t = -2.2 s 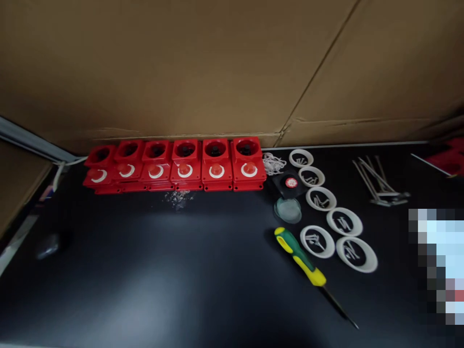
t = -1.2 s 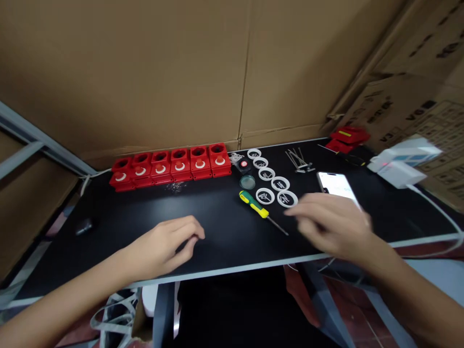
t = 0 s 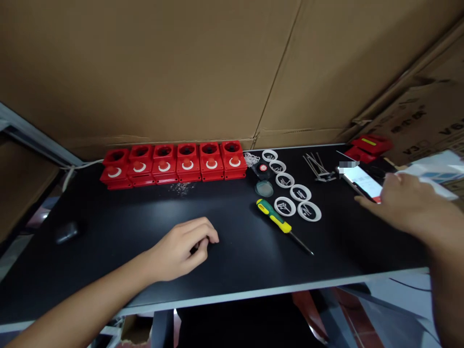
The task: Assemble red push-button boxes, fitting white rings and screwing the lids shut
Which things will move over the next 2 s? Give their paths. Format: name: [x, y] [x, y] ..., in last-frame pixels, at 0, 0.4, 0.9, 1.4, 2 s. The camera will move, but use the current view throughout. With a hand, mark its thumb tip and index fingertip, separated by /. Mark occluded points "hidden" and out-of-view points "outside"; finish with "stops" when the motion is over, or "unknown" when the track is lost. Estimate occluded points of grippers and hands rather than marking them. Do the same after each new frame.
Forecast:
left hand: [203, 238]/[215, 245] [213, 229]/[220, 235] [219, 222]/[222, 232] [223, 259]/[238, 264] [242, 263]/[240, 278]
right hand: [349, 185]/[369, 181] [254, 203]/[267, 209] [263, 214]/[273, 220] [268, 222]/[258, 216] [270, 253]/[251, 242]

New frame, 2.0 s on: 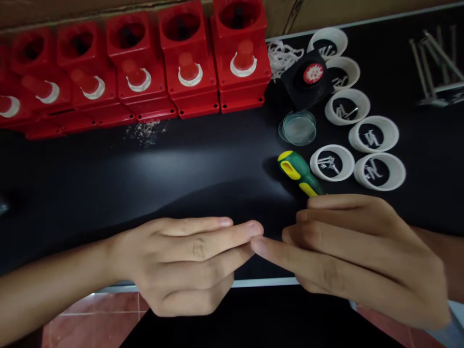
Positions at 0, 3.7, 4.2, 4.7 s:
right hand: [286, 263]/[254, 243] [296, 213]/[281, 209] [308, 195]/[292, 197] [317, 177]/[295, 181]

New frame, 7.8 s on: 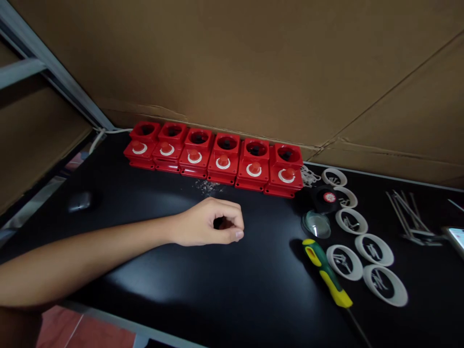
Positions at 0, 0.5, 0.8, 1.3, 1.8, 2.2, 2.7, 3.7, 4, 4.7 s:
left hand: [246, 238]/[230, 242] [246, 238]/[226, 236] [238, 237]/[220, 234] [240, 254]/[235, 257] [234, 244]/[244, 254] [234, 243]/[245, 255] [235, 242]/[243, 254] [235, 236]/[246, 252] [233, 235]/[244, 253] unknown

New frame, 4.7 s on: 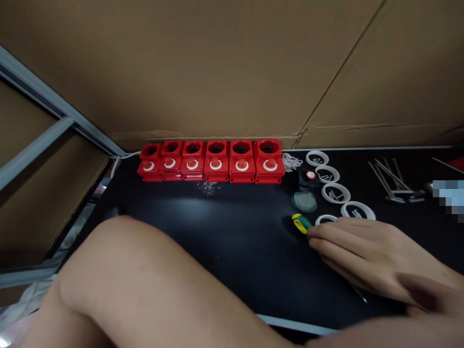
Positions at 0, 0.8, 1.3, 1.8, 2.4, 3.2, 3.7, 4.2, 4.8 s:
red box lid with push button: [149, 159] [149, 159] [149, 159] [149, 159] [149, 159] [152, 158] [142, 162] [98, 130] [253, 223]
red box base with switch block: [151, 178] [151, 178] [151, 178] [151, 178] [151, 178] [153, 175] [147, 177] [79, 165] [253, 235]

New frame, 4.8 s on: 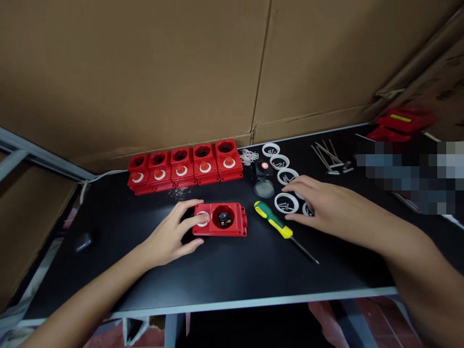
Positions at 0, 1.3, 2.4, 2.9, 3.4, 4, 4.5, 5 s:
red box lid with push button: [218, 219] [221, 252] [220, 260] [225, 256] [226, 247] [228, 243] [226, 246] [225, 245]
red box base with switch block: [221, 231] [218, 211] stops
green and yellow screwdriver: [283, 229] [282, 226] [218, 195] stops
white plastic ring: [286, 203] [286, 203] [286, 203] [286, 204] [275, 222] [259, 221] [237, 240] [235, 242]
left hand: [200, 235]/[208, 219] [204, 264]/[208, 241] [178, 231]/[172, 238] [218, 276]/[224, 250] [218, 265]/[225, 242] [221, 257]/[224, 231] [224, 260]/[227, 236] [223, 258]/[224, 245]
right hand: [285, 212]/[282, 193] [273, 227]/[291, 222] [262, 174]/[258, 176] [285, 206]/[285, 197] [276, 229]/[270, 215] [262, 233]/[251, 211] [239, 253]/[232, 229] [240, 256]/[234, 234]

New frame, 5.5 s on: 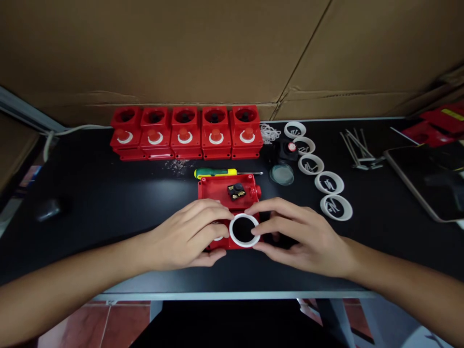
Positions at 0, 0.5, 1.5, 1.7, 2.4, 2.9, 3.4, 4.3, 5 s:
left hand: [227, 246]/[227, 238] [226, 244]/[230, 237] [224, 246]/[229, 234] [224, 246]/[230, 234] [227, 246]/[229, 230] [230, 248]/[230, 230] [223, 245]/[227, 234] [216, 247]/[233, 234] [223, 247]/[232, 230]
right hand: [256, 243]/[254, 235] [256, 243]/[255, 235] [250, 250]/[250, 230] [257, 245]/[249, 228] [260, 241]/[246, 223] [250, 246]/[243, 219] [261, 241]/[246, 225] stops

